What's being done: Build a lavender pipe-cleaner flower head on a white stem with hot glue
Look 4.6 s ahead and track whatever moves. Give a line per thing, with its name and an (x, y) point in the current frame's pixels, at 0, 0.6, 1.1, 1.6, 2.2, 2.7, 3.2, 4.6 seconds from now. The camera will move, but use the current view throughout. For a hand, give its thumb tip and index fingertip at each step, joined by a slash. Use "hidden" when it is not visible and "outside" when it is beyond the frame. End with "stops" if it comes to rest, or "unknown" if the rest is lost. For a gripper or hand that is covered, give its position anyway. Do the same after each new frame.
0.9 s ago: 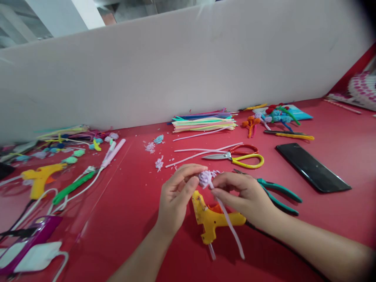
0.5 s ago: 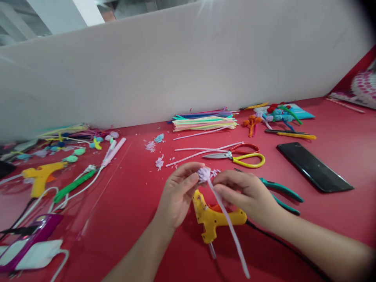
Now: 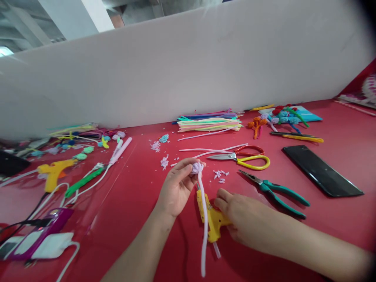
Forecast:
yellow hot glue gun: (213, 219) (253, 190) (262, 193) (258, 193) (258, 193) (258, 193) (252, 191) (212, 215)
right hand: (236, 226)/(219, 215) (234, 203)/(230, 197) (243, 206)/(236, 205) (240, 205)/(237, 206) (237, 202)/(243, 212) (237, 201)/(244, 212) (237, 200)/(241, 205) (216, 159)/(208, 157)

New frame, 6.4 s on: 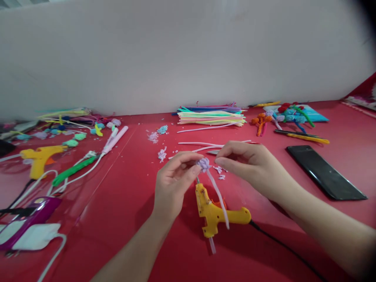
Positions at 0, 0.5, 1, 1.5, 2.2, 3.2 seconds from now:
lavender pipe-cleaner flower with stem: (204, 166) (210, 175) stops
left hand: (199, 167)/(201, 158) (203, 183)/(210, 172) (202, 182)/(208, 172) (202, 182)/(208, 172) (204, 182)/(209, 172) (205, 181)/(210, 172)
right hand: (218, 161)/(220, 168) (216, 176)/(220, 183) (214, 175)/(215, 181) stops

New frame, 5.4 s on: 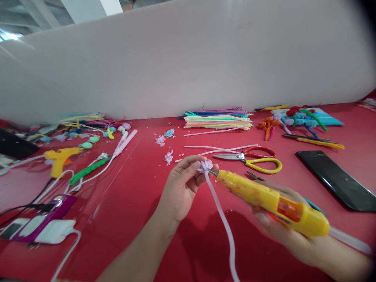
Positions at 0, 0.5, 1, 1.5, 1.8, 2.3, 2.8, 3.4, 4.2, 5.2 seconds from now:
lavender pipe-cleaner flower with stem: (206, 168) (206, 168) (206, 168) (240, 215) (246, 216) (244, 217) (245, 220) (221, 174) (211, 172) (211, 173)
yellow hot glue gun: (271, 202) (271, 202) (272, 201) (245, 170) (239, 173) (231, 173) (231, 174) (279, 142) (270, 195) (269, 192)
left hand: (200, 163)/(203, 159) (202, 162)/(204, 159) (202, 163)/(204, 160) (241, 202)/(248, 201) (246, 205)/(254, 203) (246, 211)/(248, 206) (249, 215)/(250, 209) (217, 166)/(225, 166) (208, 170)/(211, 166) (208, 168)/(211, 166)
right hand: (251, 213)/(261, 220) (250, 211)/(261, 222) (253, 212)/(257, 218) (248, 173)/(231, 176) (252, 174)/(238, 173) (259, 178)/(263, 187) (250, 185)/(249, 182) (269, 154)/(256, 159) (258, 209)/(250, 199) (258, 207)/(251, 199)

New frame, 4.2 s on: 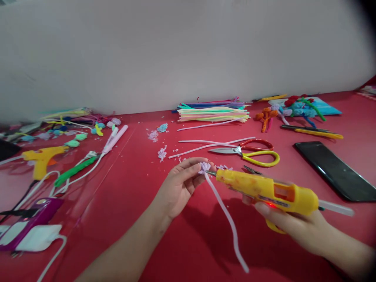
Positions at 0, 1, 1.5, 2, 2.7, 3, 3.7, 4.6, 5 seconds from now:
lavender pipe-cleaner flower with stem: (204, 169) (204, 170) (204, 170) (204, 169) (204, 167) (191, 162) (203, 171) (213, 183) (211, 182)
yellow hot glue gun: (268, 192) (266, 189) (265, 186) (265, 185) (258, 186) (259, 181) (220, 218) stops
left hand: (202, 166)/(205, 162) (201, 165)/(205, 162) (201, 165)/(205, 162) (201, 165)/(204, 162) (201, 165)/(204, 160) (187, 156)/(193, 154) (200, 166)/(203, 163) (213, 178)/(219, 173) (210, 174)/(216, 169)
right hand: (255, 207)/(246, 196) (255, 204)/(248, 196) (255, 196)/(253, 206) (253, 196)/(253, 205) (248, 201)/(237, 196) (246, 190)/(246, 190) (236, 168)/(232, 170) (225, 172)/(221, 167) (225, 170)/(222, 166)

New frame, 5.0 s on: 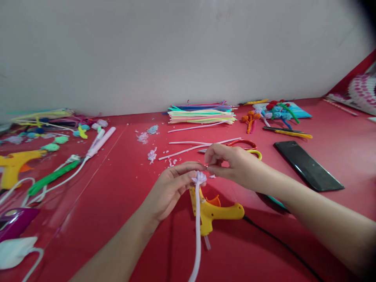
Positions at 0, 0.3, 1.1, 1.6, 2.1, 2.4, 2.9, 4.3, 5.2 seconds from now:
lavender pipe-cleaner flower with stem: (199, 180) (201, 182) (197, 176) (198, 176) (198, 175) (199, 177) (197, 175) (231, 142) (229, 137)
small lavender pipe-cleaner piece: (207, 166) (207, 167) (206, 164) (202, 176) hidden hidden hidden hidden hidden
left hand: (198, 173)/(204, 168) (198, 176)/(205, 170) (195, 171)/(202, 165) (198, 172)/(201, 168) (198, 173)/(200, 170) (199, 173)/(201, 171) (197, 175)/(198, 167) (218, 152)/(241, 133) (215, 136)/(236, 127)
right hand: (212, 169)/(209, 165) (213, 167)/(209, 164) (209, 163)/(211, 165) (208, 178)/(204, 182) (206, 175)/(205, 179) (208, 175)/(210, 182) (216, 168)/(213, 171) (244, 148)/(239, 153) (240, 137)/(238, 148)

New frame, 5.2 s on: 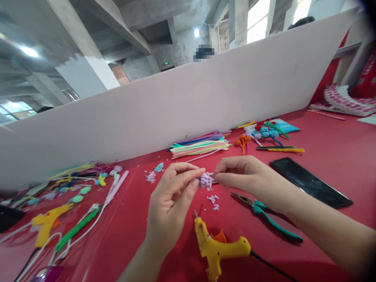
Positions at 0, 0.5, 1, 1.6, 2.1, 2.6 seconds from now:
lavender pipe-cleaner flower with stem: (206, 180) (209, 182) (206, 178) (205, 183) (203, 182) (183, 173)
left hand: (195, 182)/(207, 175) (201, 186)/(210, 177) (203, 184)/(206, 175) (196, 184)/(205, 176) (200, 188)/(204, 175) (177, 171)/(182, 164)
right hand: (215, 178)/(218, 185) (215, 182)/(215, 187) (216, 178)/(218, 184) (211, 187)/(213, 192) (215, 188)/(215, 188) (224, 250)/(218, 236)

